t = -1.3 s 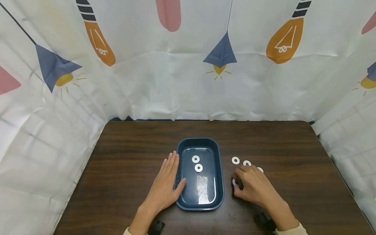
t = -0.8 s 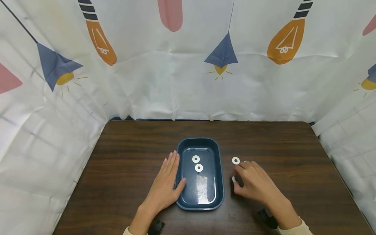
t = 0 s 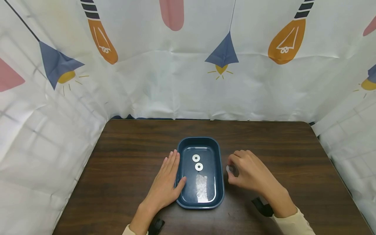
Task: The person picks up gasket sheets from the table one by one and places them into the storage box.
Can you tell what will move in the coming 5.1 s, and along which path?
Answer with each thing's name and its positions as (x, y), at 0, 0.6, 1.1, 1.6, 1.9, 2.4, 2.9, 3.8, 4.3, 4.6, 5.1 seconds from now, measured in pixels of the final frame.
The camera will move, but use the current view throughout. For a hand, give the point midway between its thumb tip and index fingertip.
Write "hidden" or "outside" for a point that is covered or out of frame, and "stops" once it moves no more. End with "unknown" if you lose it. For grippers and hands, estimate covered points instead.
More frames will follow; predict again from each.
white ring gasket: (228, 169) (215, 163) (209, 161) (202, 160) (197, 159) (189, 159) (189, 166) stops
right hand: (225, 171) (212, 166) (206, 164) (198, 164) (192, 162) (183, 161) (183, 157) (195, 157) (203, 160) (210, 159) (225, 160)

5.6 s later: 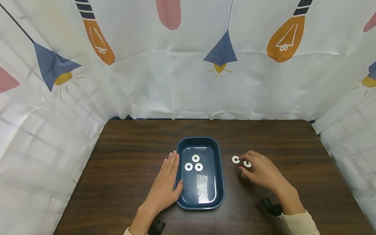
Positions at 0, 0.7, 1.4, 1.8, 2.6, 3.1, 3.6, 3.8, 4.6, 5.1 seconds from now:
white ring gasket: (244, 175) (244, 175) (245, 173) (245, 173) (246, 174) (247, 175) (245, 175) (246, 175) (243, 173) (236, 168)
right hand: (235, 166) (242, 176) (242, 177) (243, 177) (242, 178) (243, 178) (242, 179) (242, 179) (240, 175) (233, 171)

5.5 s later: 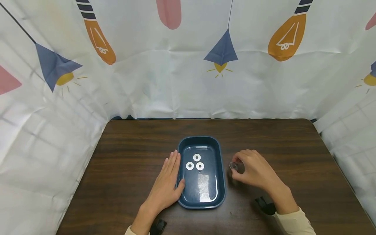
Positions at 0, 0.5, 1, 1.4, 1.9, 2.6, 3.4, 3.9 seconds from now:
white ring gasket: (233, 166) (229, 164) (225, 161) (220, 159) (216, 157) (207, 159) (196, 165) (194, 170)
right hand: (229, 169) (226, 167) (221, 165) (216, 162) (211, 160) (202, 162) (191, 169) (188, 173)

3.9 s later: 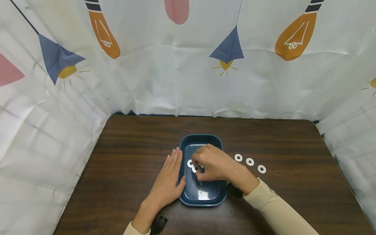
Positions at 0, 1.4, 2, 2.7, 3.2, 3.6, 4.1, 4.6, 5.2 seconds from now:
right hand: (190, 171) (218, 163) (235, 162) (255, 166) (257, 170) stops

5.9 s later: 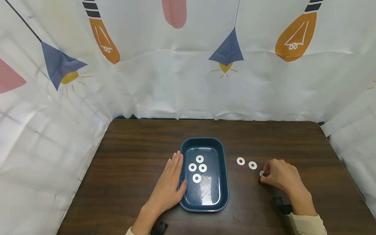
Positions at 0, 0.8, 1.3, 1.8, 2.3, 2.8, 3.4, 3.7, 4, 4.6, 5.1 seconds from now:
white ring gasket: (263, 174) (263, 176) (263, 176) (262, 175) (261, 175) (257, 174) (252, 171) (249, 170) (247, 169) (238, 165) (230, 163)
right hand: (261, 178) (260, 180) (260, 179) (259, 177) (258, 178) (254, 177) (250, 174) (247, 173) (244, 171) (235, 166) (226, 166)

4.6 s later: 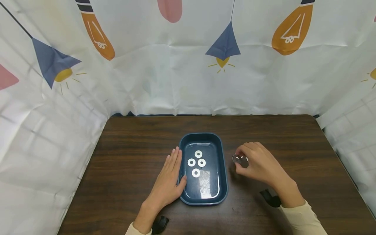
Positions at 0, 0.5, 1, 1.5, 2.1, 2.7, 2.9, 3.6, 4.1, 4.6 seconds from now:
white ring gasket: (236, 159) (229, 158) (221, 158) (216, 158) (213, 158) (210, 160) (209, 160) (209, 161) (206, 162) (203, 165)
right hand: (234, 161) (225, 160) (217, 161) (212, 161) (210, 161) (205, 163) (204, 163) (204, 164) (200, 165) (199, 168)

